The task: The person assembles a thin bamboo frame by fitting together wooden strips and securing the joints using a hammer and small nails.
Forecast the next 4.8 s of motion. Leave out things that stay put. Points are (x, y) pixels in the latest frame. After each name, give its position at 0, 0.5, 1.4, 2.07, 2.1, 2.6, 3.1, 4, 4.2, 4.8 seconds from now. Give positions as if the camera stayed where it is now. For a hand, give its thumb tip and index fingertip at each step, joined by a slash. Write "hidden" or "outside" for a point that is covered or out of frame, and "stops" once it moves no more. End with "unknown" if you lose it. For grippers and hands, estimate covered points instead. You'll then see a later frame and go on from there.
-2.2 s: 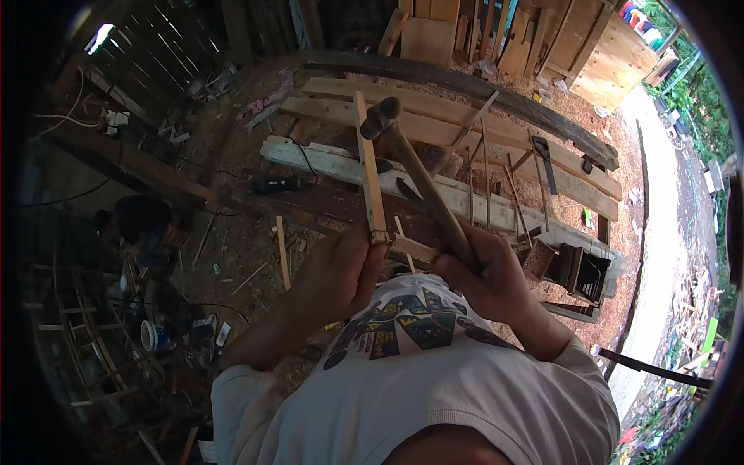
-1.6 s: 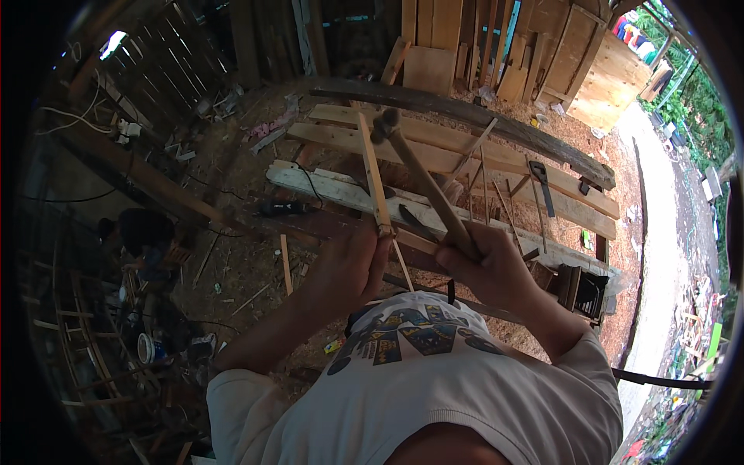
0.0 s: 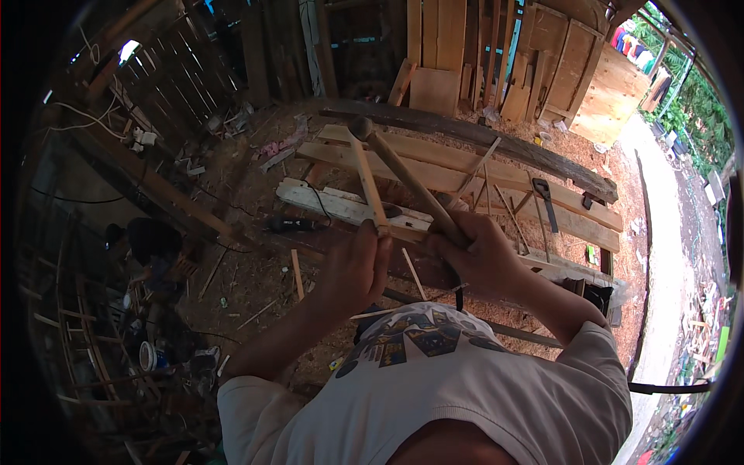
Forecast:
wooden-handled hammer: (401, 174) (435, 170) (458, 207) (428, 207) (427, 208) (419, 151) (455, 96) (404, 127) (388, 140) (432, 157)
thin bamboo frame: (372, 192) (371, 186) (331, 274) (335, 231) (335, 229) (337, 229) (353, 260) (351, 194) (357, 197) (360, 179)
single thin wooden strip: (407, 234) (427, 215) (465, 267) (431, 255) (430, 256) (413, 207) (431, 162) (404, 176) (390, 186) (420, 214)
left hand: (387, 239)/(379, 232) (379, 227)/(373, 228) (291, 219)/(290, 226) (237, 235)/(251, 247) (238, 235)/(252, 247) (217, 262)/(245, 258) (242, 269)/(272, 264) (324, 211)/(321, 200) (346, 197)/(345, 185) (356, 196)/(349, 205)
right hand: (427, 242)/(429, 234) (447, 230)/(452, 231) (454, 230)/(452, 236) (421, 220)/(420, 227) (420, 222)/(420, 228) (403, 167)/(405, 171) (431, 109)/(435, 117) (390, 176)/(403, 166) (380, 189)/(385, 170) (415, 186)/(415, 190)

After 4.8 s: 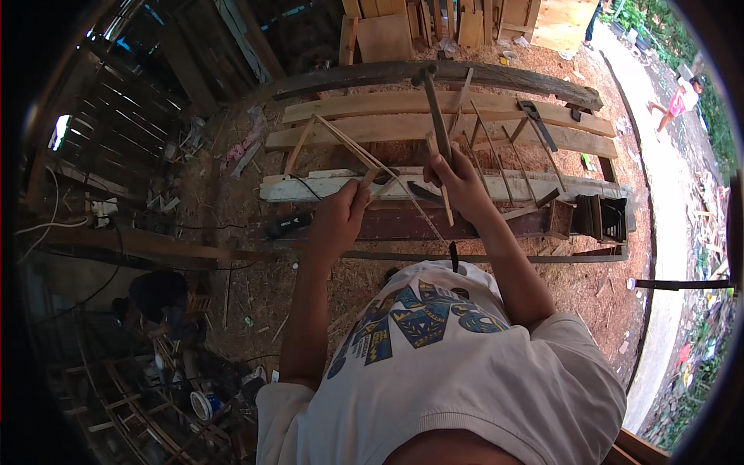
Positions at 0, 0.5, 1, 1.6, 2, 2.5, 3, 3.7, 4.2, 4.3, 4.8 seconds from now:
wooden-handled hammer: (437, 116) (420, 135) (406, 123) (412, 132) (451, 154) (443, 176) (439, 178) (430, 179) (444, 178) (448, 177) (445, 193)
thin bamboo frame: (363, 165) (374, 168) (371, 157) (343, 163) (341, 183) (365, 175) (371, 180) (368, 184) (375, 190) (375, 190) (373, 206)
single thin wooden strip: (442, 184) (432, 189) (430, 188) (436, 193) (447, 202) (437, 197) (435, 218) (434, 221) (438, 219) (439, 217) (440, 212)
left hand: (366, 186)/(359, 198) (369, 192)/(374, 209) (344, 172)/(357, 174) (366, 159)/(359, 153) (362, 165)/(354, 165) (397, 174)/(386, 173) (405, 176)/(393, 176) (400, 180)/(389, 181) (403, 191)/(392, 191) (404, 192)/(393, 192) (408, 208)/(396, 206)
right hand: (429, 155)/(426, 157) (403, 161)/(409, 167) (391, 174)/(401, 164) (408, 183)/(411, 167) (447, 165)/(436, 182) (438, 188)/(433, 194) (434, 186)/(428, 192) (426, 191)/(423, 200) (441, 196)/(431, 195) (445, 199)/(435, 196) (445, 222)/(435, 217)

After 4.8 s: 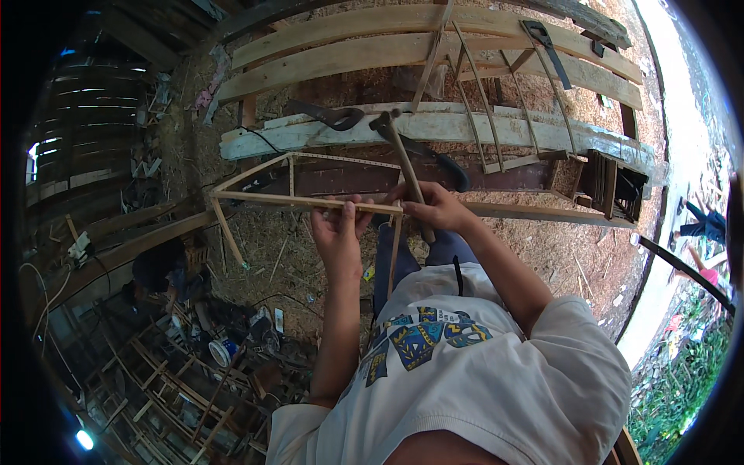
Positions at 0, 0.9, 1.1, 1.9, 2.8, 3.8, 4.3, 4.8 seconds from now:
wooden-handled hammer: (405, 165) (407, 170) (411, 172) (424, 183) (418, 169) (440, 185) (471, 203) (444, 174)
thin bamboo frame: (306, 200) (305, 197) (307, 200) (316, 212) (315, 200) (314, 212) (302, 207) (302, 203)
single thin wooden strip: (398, 192) (397, 195) (401, 196) (408, 196) (407, 191) (414, 197) (435, 183) (395, 180)
left hand: (348, 200)/(335, 194) (347, 199)/(334, 191) (348, 203)/(335, 196) (365, 217)/(351, 206) (356, 201)/(343, 194) (358, 215)/(346, 207) (341, 201)/(337, 196) (346, 200)/(355, 182)
right hand: (403, 207)/(391, 196) (405, 211)/(396, 203) (406, 213)/(396, 204) (418, 221)/(406, 210) (410, 208)/(402, 199) (428, 210)/(422, 209) (459, 243)/(459, 231) (448, 218)/(450, 209)

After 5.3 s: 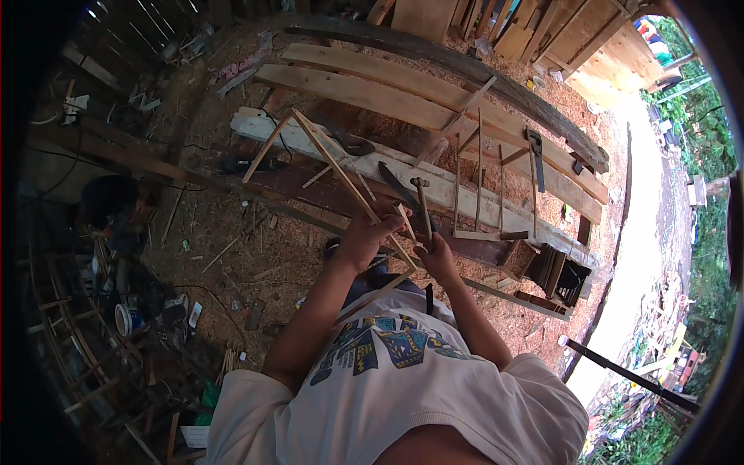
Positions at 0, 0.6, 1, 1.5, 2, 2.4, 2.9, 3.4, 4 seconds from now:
wooden-handled hammer: (424, 212) (424, 177) (438, 180) (413, 180) (406, 175) (399, 179) (416, 172) (445, 175) (457, 178)
thin bamboo frame: (345, 183) (336, 184) (315, 175) (329, 175) (336, 177) (337, 186) (336, 187) (335, 178) (330, 172)
single thin wooden strip: (407, 226) (407, 210) (426, 214) (409, 211) (404, 210) (399, 211) (409, 209) stops
left hand: (398, 216)/(399, 207) (388, 202)/(386, 196) (356, 159)/(355, 170) (375, 162)/(373, 173) (378, 166)/(374, 180) (376, 177)/(372, 190) (377, 179)/(373, 193) (378, 170)/(372, 193) (389, 215)/(368, 220)
right hand: (415, 246)/(419, 236) (401, 219)/(408, 208) (420, 215)/(423, 209) (408, 213)/(417, 209) (405, 209)/(414, 205) (402, 214)/(411, 209) (407, 215)/(414, 201) (412, 213)/(414, 198) (415, 203)/(424, 203)

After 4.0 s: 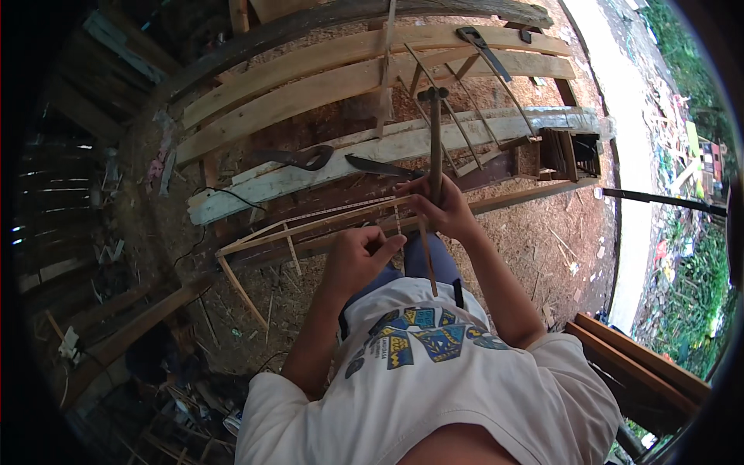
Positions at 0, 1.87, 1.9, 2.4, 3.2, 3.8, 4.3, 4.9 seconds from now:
wooden-handled hammer: (436, 142) (455, 156) (456, 156) (457, 160) (423, 170) (424, 157) (429, 161) (434, 163)
thin bamboo frame: (312, 224) (343, 216) (344, 216) (344, 217) (340, 212) stops
single thin wooden strip: (407, 198) (414, 182) stops
left hand: (399, 233)/(382, 249) (410, 207)/(411, 195) (410, 207)/(410, 195) (408, 208)/(410, 198) (411, 206)/(411, 195) (408, 202)/(409, 192) stops
right hand: (411, 195)/(420, 188) (413, 210)/(432, 197) (413, 210)/(432, 196) (414, 212)/(433, 198) (425, 192)/(436, 192) (432, 178)/(438, 172) (446, 183)/(449, 175) (452, 186)/(454, 176)

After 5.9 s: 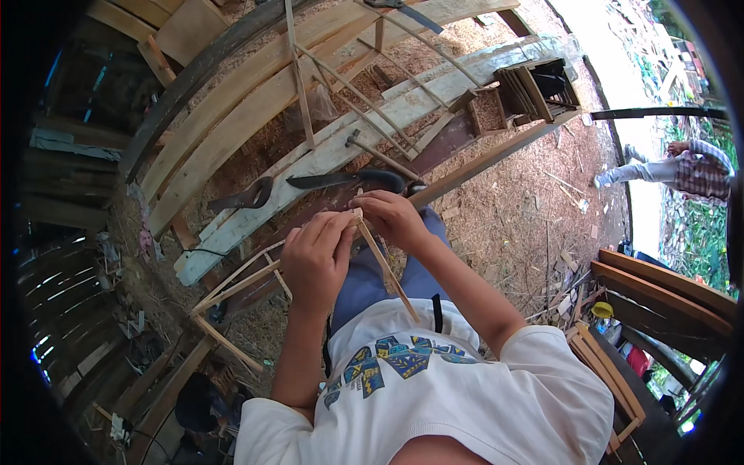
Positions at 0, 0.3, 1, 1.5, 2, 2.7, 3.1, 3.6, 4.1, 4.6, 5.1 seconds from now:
thin bamboo frame: (272, 264) (289, 248) (304, 244) (321, 225) (333, 203) (331, 194) (330, 194) (328, 196) (333, 197) (330, 203) (330, 204)
single thin wooden strip: (358, 210) (373, 199) (384, 193) (400, 173) (402, 165) (399, 162) (400, 159) (400, 161) (407, 159) stops
left hand: (351, 224)/(350, 214) (370, 207)/(368, 196) (383, 199)/(381, 185) (380, 196)/(379, 183) (378, 188)/(375, 178) (372, 186)/(368, 176) (374, 185)/(372, 173) (375, 185)/(373, 175) (384, 180)/(381, 171) stops
right hand: (365, 213)/(355, 200) (378, 200)/(368, 188) (387, 194)/(377, 183) (446, 152)/(445, 144) (487, 120)/(488, 118) (483, 115)/(485, 115) (482, 114)/(484, 113) (483, 113)/(486, 115) (483, 112)/(483, 107) (485, 110)/(484, 109) (489, 109)/(487, 107)

